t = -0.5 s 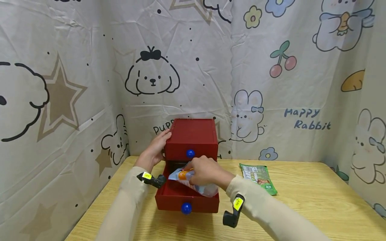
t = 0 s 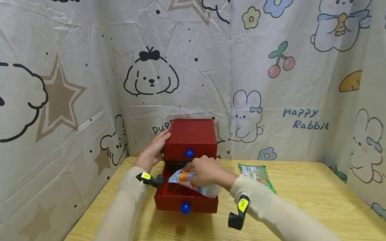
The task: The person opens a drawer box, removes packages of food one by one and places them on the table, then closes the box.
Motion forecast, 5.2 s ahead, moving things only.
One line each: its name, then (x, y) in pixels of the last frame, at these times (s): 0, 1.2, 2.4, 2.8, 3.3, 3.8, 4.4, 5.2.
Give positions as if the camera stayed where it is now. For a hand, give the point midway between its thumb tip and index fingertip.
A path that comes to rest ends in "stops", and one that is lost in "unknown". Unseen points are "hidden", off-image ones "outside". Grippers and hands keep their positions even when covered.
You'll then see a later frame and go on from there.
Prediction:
light blue and orange food packet: (191, 180) (200, 180) (215, 177) (226, 177) (237, 176) (248, 170) (265, 164) (277, 162)
right hand: (188, 176) (196, 176) (211, 173) (220, 173) (230, 171) (240, 166) (254, 158) (268, 154)

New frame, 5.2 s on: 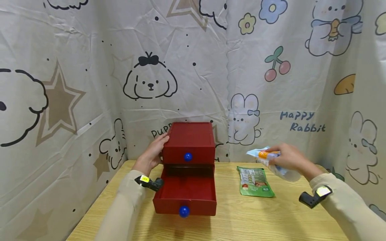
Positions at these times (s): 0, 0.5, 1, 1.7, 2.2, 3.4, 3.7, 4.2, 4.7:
light blue and orange food packet: (274, 164) (279, 164) (283, 166) (285, 175) (286, 178) stops
right hand: (265, 156) (271, 158) (277, 159) (283, 167) (284, 171) (280, 173) stops

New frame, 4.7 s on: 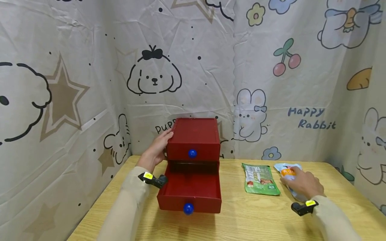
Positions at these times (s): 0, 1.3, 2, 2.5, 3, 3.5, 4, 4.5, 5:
right hand: (284, 171) (272, 163) (258, 161) (253, 161) (247, 164) (234, 168) (221, 174) (205, 189) (189, 216)

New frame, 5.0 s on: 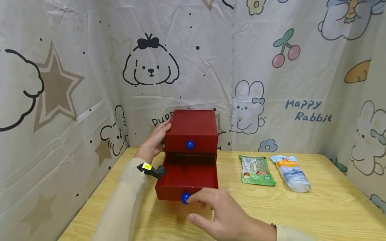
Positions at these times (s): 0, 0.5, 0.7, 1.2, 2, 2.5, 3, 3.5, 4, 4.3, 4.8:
red drawer with blue knob: (187, 191) (187, 191) (187, 191) (187, 191) (187, 190) (188, 188) (187, 188) (188, 186) (188, 184) stops
right hand: (187, 206) (186, 208) (185, 204) (181, 201) (182, 197) (182, 196) (182, 196) (181, 194) (182, 192) stops

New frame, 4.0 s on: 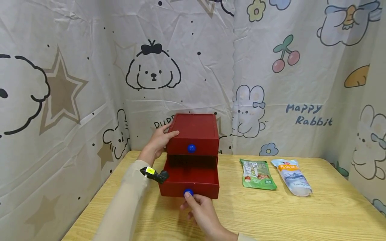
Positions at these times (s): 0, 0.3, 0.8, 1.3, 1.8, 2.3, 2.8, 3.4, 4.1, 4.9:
red drawer with blue knob: (189, 187) (189, 187) (190, 185) (190, 183) (190, 182) (191, 180) (191, 178) (191, 174) (191, 171) (192, 170)
right hand: (183, 195) (183, 195) (184, 192) (185, 191) (185, 189) (186, 186) (186, 184) (186, 179) (187, 176) (187, 173)

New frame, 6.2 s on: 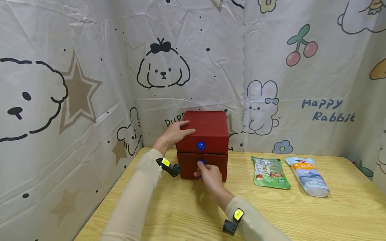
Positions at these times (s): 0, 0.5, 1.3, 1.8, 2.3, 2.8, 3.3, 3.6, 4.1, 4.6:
right hand: (197, 165) (198, 164) (199, 163) (205, 172) (200, 172) stops

